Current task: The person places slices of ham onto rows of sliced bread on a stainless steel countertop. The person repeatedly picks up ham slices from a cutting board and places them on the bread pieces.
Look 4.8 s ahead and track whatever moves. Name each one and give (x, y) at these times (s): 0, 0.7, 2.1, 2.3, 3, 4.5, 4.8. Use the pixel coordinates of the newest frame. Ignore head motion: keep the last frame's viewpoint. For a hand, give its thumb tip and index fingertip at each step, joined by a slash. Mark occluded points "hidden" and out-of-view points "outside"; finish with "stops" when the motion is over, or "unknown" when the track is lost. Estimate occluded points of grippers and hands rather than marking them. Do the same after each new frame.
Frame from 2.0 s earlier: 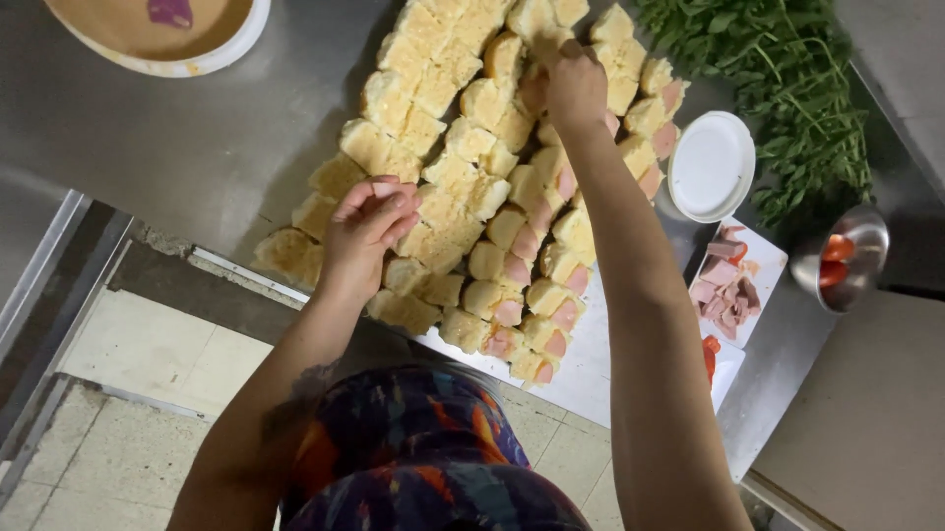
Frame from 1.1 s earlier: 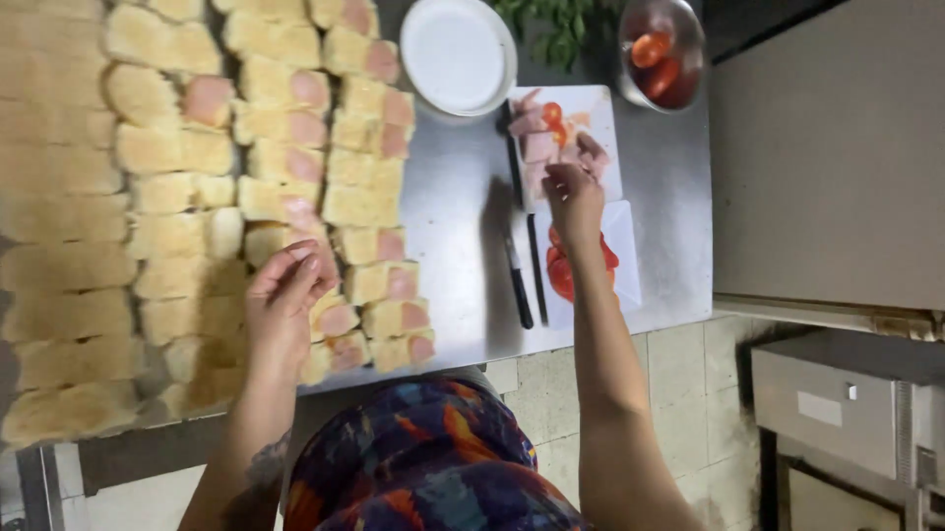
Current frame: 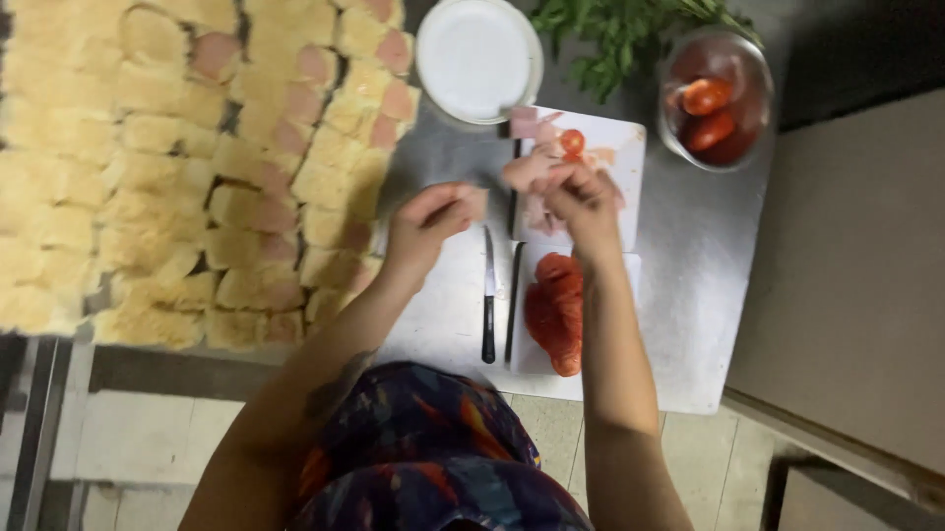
small ham slice: (472, 204) (309, 200) (55, 217) (68, 200) (223, 136) (199, 141) (199, 141)
rounded ham slice: (526, 173) (329, 172) outside hidden hidden (383, 3) (383, 3)
left hand: (464, 204)/(460, 188) (307, 195)/(303, 187) (21, 208)/(19, 193) (36, 194)/(29, 185) (197, 122)/(194, 128) (397, 241)/(386, 221) (389, 248)/(378, 226)
right hand: (540, 185)/(541, 180) (313, 192)/(324, 178) outside outside (566, 236)/(579, 234) (584, 155)/(586, 137) (572, 145)/(565, 129)

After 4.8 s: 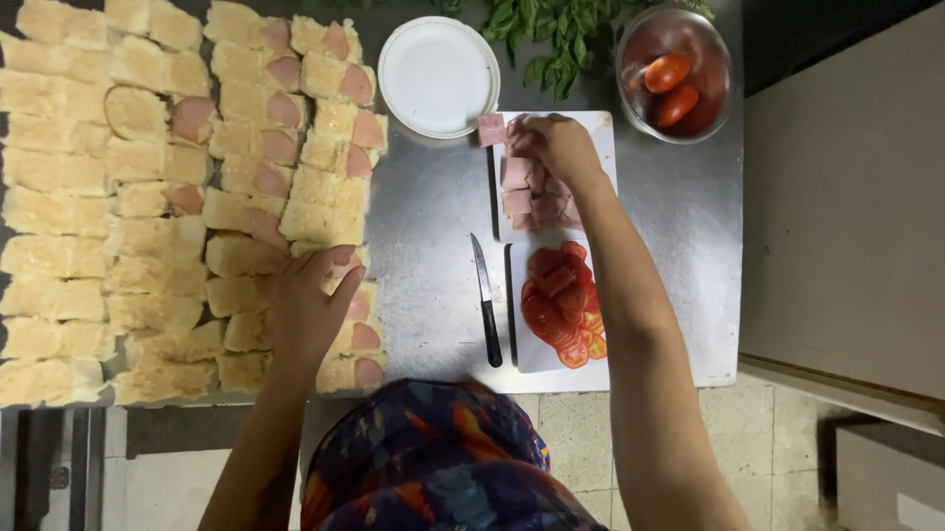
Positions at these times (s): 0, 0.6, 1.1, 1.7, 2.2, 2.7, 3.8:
stack of ham slices: (524, 137) (349, 255) (208, 301) (34, 340) outside outside outside
left hand: (365, 268)/(352, 250) (341, 250)/(353, 221) (205, 308)/(209, 281) (18, 351)/(28, 321) outside (5, 367)/(19, 363) outside
right hand: (535, 142)/(525, 128) (351, 279)/(349, 262) (215, 314)/(216, 305) (18, 365)/(52, 328) outside outside (41, 307)/(51, 301)

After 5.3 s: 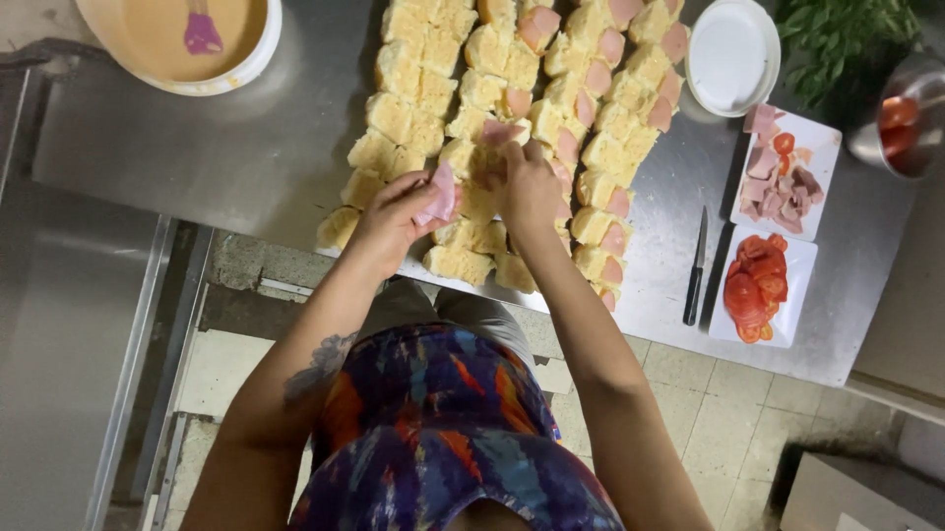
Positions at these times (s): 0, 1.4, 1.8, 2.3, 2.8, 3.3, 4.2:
stack of ham slices: (437, 196) (440, 201) (467, 245) (467, 260) (471, 262) (453, 235) (455, 273)
left hand: (440, 185)/(444, 173) (434, 186)/(437, 182) (470, 226)/(475, 218) (476, 242)/(478, 235) (478, 243)/(481, 237) (463, 222)/(464, 219) (458, 246)/(462, 239)
right hand: (490, 176)/(507, 165) (499, 236)/(506, 233) (476, 233)/(478, 219) (476, 242)/(475, 235) (480, 246)/(482, 242) (504, 265)/(507, 265) (457, 258)/(459, 250)

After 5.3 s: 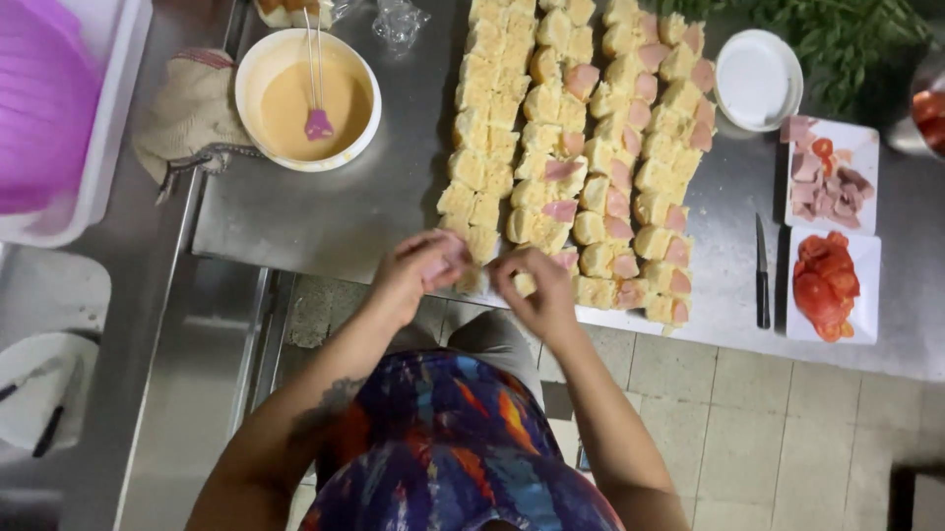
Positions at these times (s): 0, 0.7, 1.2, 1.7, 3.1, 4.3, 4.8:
stack of ham slices: (443, 261) (421, 226) (425, 228) (432, 228) (452, 231) (446, 235) (448, 242)
pink ham slice: (493, 270) (479, 203) stops
left hand: (452, 246)/(453, 243) (419, 210)/(418, 207) (429, 205)/(436, 203) (440, 242)/(449, 219) (450, 226)/(454, 219) (442, 230)/(444, 218) (444, 240)/(447, 226)
right hand: (494, 277)/(503, 272) (477, 195)/(478, 182) (471, 243)/(483, 237) (435, 237)/(430, 221) (450, 237)/(459, 230) (473, 258)/(484, 247) (463, 256)/(470, 255)

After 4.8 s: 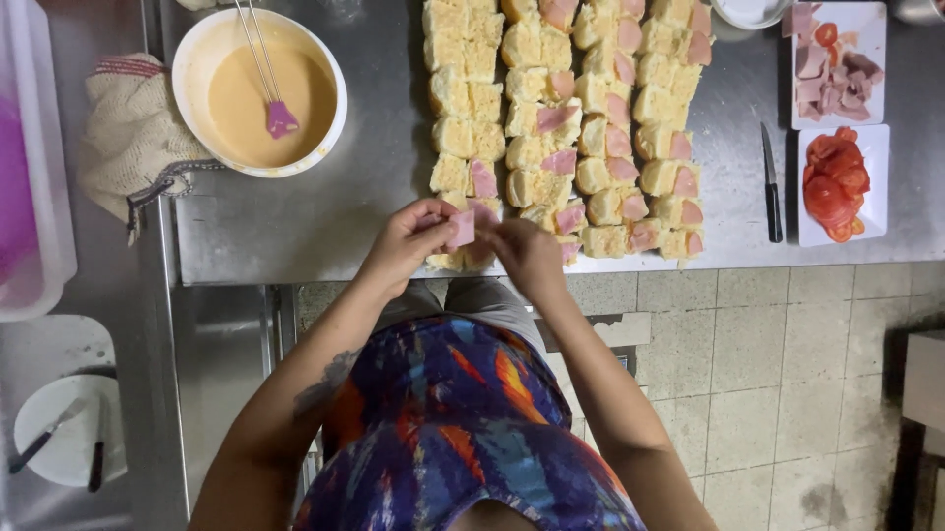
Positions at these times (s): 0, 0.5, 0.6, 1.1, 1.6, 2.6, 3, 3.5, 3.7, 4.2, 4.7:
stack of ham slices: (461, 227) (439, 179) (439, 183) (454, 195) (443, 214) (439, 234) (436, 228) (410, 205) (413, 203) (430, 198) (466, 162)
left hand: (456, 226)/(456, 210) (439, 194)/(443, 159) (441, 190)/(443, 156) (463, 182)/(463, 158) (451, 193)/(465, 176) (434, 194)/(469, 209) (442, 201)/(445, 202) (402, 192)/(422, 169) (406, 197)/(424, 168) (437, 201)/(446, 167) (454, 150)/(459, 145)
right hand: (478, 237)/(484, 233) (496, 137)/(507, 132) (495, 138)/(505, 136) (454, 191)/(447, 170) (460, 200)/(459, 198) (439, 223)/(439, 222) (439, 218)/(436, 216) (480, 165)/(484, 156) (479, 143)/(484, 134) (426, 199)/(422, 184) (464, 157)/(465, 146)

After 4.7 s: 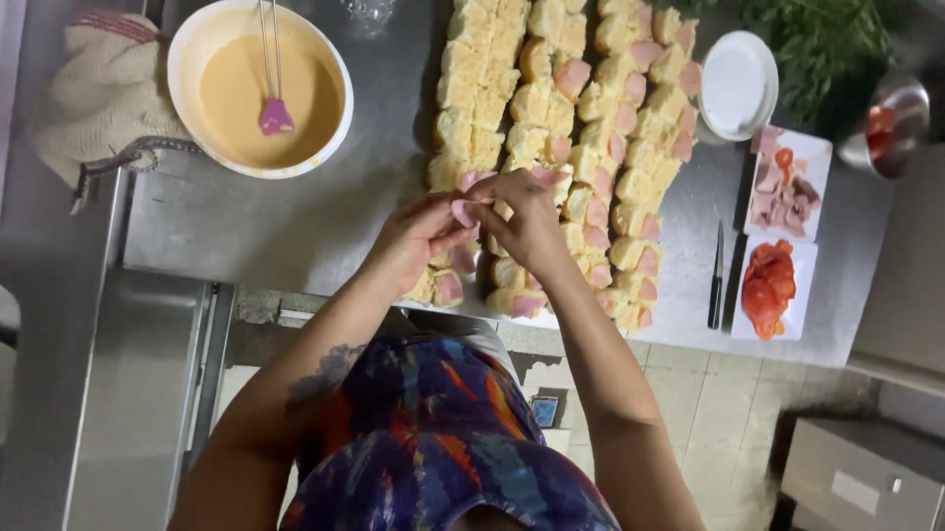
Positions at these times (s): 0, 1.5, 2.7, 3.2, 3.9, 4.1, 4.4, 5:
stack of ham slices: (464, 212) (484, 111) (421, 145) (484, 109) (586, 16) (596, 6) hidden hidden
small ham slice: hidden hidden hidden (516, 105) (587, 20) (589, 21) (589, 15) (674, 20)
left hand: (455, 198)/(460, 192) (476, 105)/(471, 101) (407, 135)/(402, 125) (491, 117)/(495, 94) (583, 18)/(593, 15) (592, 10)/(605, 8) outside/(578, 3) (611, 79)/(620, 47)
right hand: (464, 208)/(467, 198) (499, 96)/(496, 84) (529, 28)/(526, 26) (521, 94)/(520, 85) (590, 13)/(593, 23) (598, 17)/(592, 14) (599, 15)/(591, 20) (746, 140)/(748, 128)

